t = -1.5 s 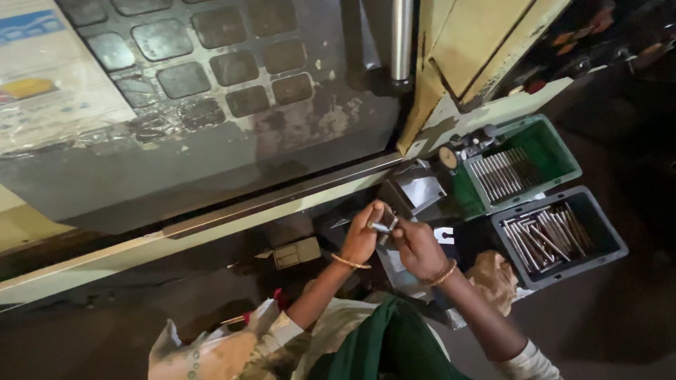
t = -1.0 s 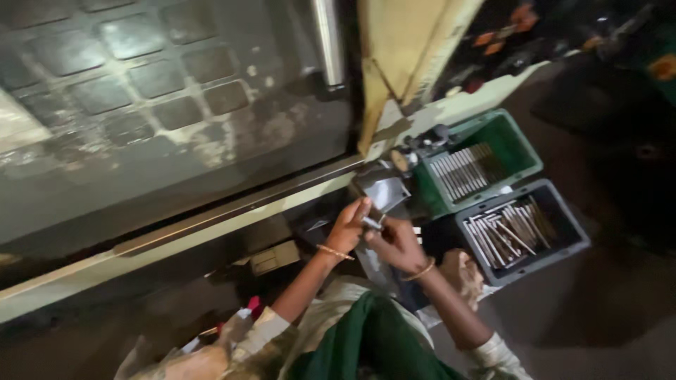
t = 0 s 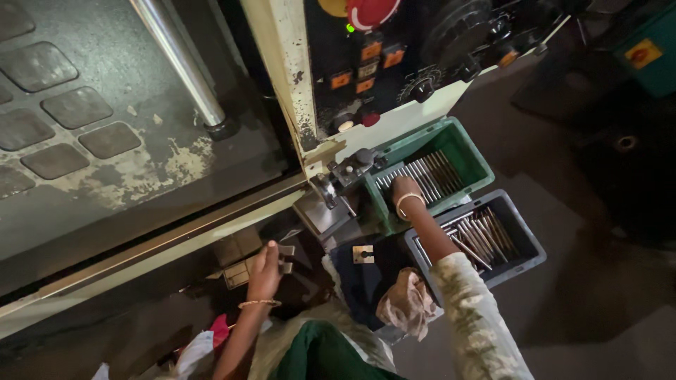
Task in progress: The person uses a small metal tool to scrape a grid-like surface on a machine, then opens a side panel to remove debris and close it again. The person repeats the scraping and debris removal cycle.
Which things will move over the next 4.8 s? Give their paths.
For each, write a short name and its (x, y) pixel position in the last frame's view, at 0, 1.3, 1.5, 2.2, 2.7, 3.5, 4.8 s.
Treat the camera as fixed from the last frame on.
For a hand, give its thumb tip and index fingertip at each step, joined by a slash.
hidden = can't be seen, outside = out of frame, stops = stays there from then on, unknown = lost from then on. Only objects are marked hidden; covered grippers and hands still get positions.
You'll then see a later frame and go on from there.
small metal snap gauge: (284, 259) (375, 264) (375, 264) (375, 264) (375, 264) (375, 264) hidden
steel rod: hidden hidden hidden hidden (470, 243) (94, 48) (135, 32)
left hand: (271, 244)/(286, 256) (306, 183)/(313, 180) (212, 128)/(219, 123) outside/(183, 15) outside/(201, 12) (237, 86)/(223, 53) (47, 75)/outside
right hand: (394, 188)/(396, 188) (393, 193)/(378, 176) (388, 190)/(382, 183) (465, 255)/(475, 249) (459, 247)/(480, 237) (88, 65)/(39, 36) (109, 18)/(120, 13)

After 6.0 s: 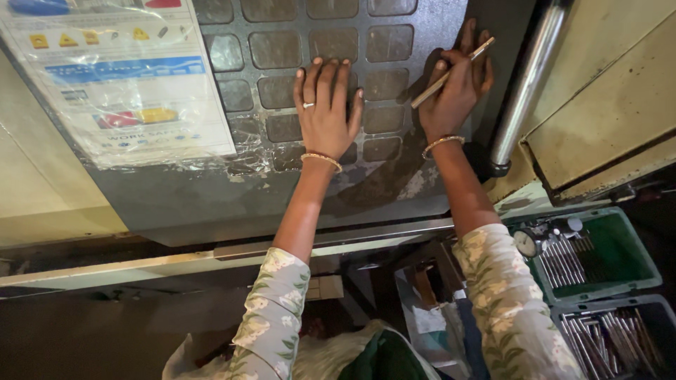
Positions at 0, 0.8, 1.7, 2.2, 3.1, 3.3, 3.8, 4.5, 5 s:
steel rod: (453, 72) (453, 71) (452, 70) (451, 70) (450, 73) (448, 73) (447, 80) (445, 88) (444, 89)
right hand: (443, 59)/(445, 55) (443, 59)/(445, 55) (443, 58)/(441, 55) (443, 58)/(441, 55) (441, 60)/(442, 57) (439, 60)/(440, 57) (432, 68)/(438, 63) (433, 76)/(435, 72) (434, 77)/(434, 73)

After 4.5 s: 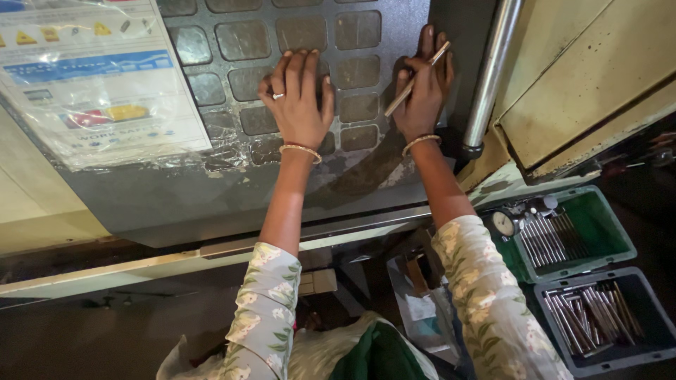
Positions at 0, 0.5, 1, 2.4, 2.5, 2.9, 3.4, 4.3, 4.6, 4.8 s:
steel rod: (417, 78) (416, 79) (419, 78) (417, 79) (416, 79) (415, 80) (411, 84) (406, 88) stops
right hand: (404, 66)/(407, 63) (405, 67)/(406, 64) (407, 67)/(408, 62) (405, 68)/(406, 65) (406, 68)/(406, 65) (404, 68)/(406, 64) (401, 74)/(401, 70) (399, 76)/(398, 73) stops

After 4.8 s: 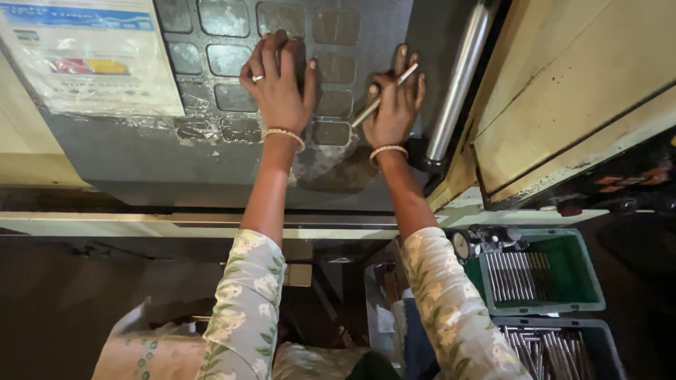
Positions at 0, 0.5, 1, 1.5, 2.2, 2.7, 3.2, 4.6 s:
gray sliding machine door with grid window: (283, 100) (283, 100) (283, 100) (283, 100) (283, 100) (283, 100) (294, 101) (0, 97)
steel rod: (384, 95) (386, 95) (386, 94) (384, 95) (383, 97) (383, 104) (372, 163) (328, 242)
left hand: (311, 64)/(294, 41) (313, 62)/(296, 42) (313, 61)/(293, 39) (312, 61)/(295, 39) (312, 62)/(293, 39) (342, 38)/(323, 27) (486, 84)/(466, 72) (201, 74)/(183, 72)
right hand: (378, 82)/(378, 81) (379, 83)/(380, 81) (379, 83)/(380, 79) (379, 82)/(380, 75) (377, 86)/(378, 76) (377, 91)/(379, 80) (360, 157)/(362, 137) (325, 240)/(329, 225)

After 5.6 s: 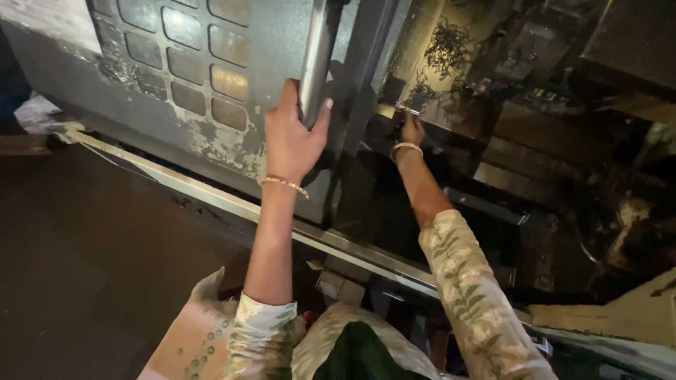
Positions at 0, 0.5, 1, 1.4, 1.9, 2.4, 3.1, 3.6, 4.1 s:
gray sliding machine door with grid window: (185, 65) (190, 68) (186, 67) (185, 66) (198, 66) (217, 72) (221, 62) (224, 69) (220, 70)
steel rod: (405, 118) (425, 123) (405, 107) (408, 106) (403, 105) (415, 107) (421, 102) (409, 110) (411, 110)
steel rod: (409, 110) (412, 111) (411, 98) (431, 118) (405, 142) (427, 149) (435, 142) (429, 124) (435, 113)
left hand: (328, 101)/(303, 84) (327, 101)/(306, 91) (324, 103)/(305, 91) (324, 99)/(301, 93) (323, 101)/(298, 103) (341, 112)/(323, 106) (350, 109)/(329, 108) (342, 108)/(323, 105) (346, 112)/(327, 110)
right hand: (409, 106)/(405, 116) (445, 109)/(438, 108) (413, 96)/(411, 91) (419, 113)/(425, 105) (395, 131)/(416, 111) (406, 142)/(427, 112) (409, 137)/(434, 107) (409, 121)/(417, 116) (420, 108)/(422, 105)

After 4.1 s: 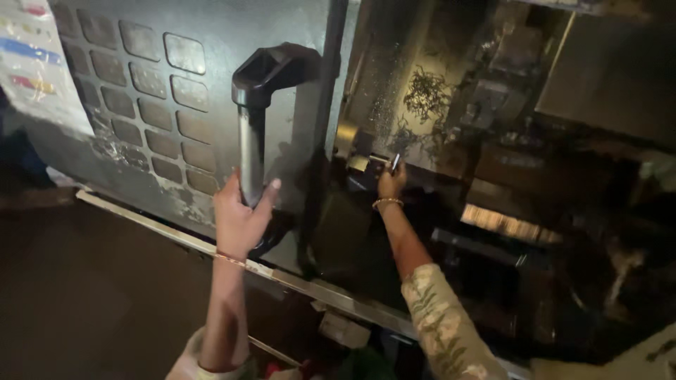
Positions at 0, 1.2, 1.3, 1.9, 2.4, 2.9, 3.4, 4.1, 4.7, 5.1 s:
gray sliding machine door with grid window: (162, 145) (294, 152) (286, 162) (337, 190) (353, 195) (345, 189) stops
steel rod: (394, 165) outside outside outside outside outside outside outside outside outside
left hand: (276, 178)/(259, 176) (307, 180)/(289, 169) (345, 183)/(325, 169) (563, 262)/(532, 218) (588, 275)/(564, 244) (575, 270)/(557, 249) (562, 265)/(551, 275) (558, 270)/(550, 282) (561, 269)/(549, 276) (559, 269)/(549, 276)
right hand: (387, 158)/(390, 155) outside outside outside outside outside outside outside stops

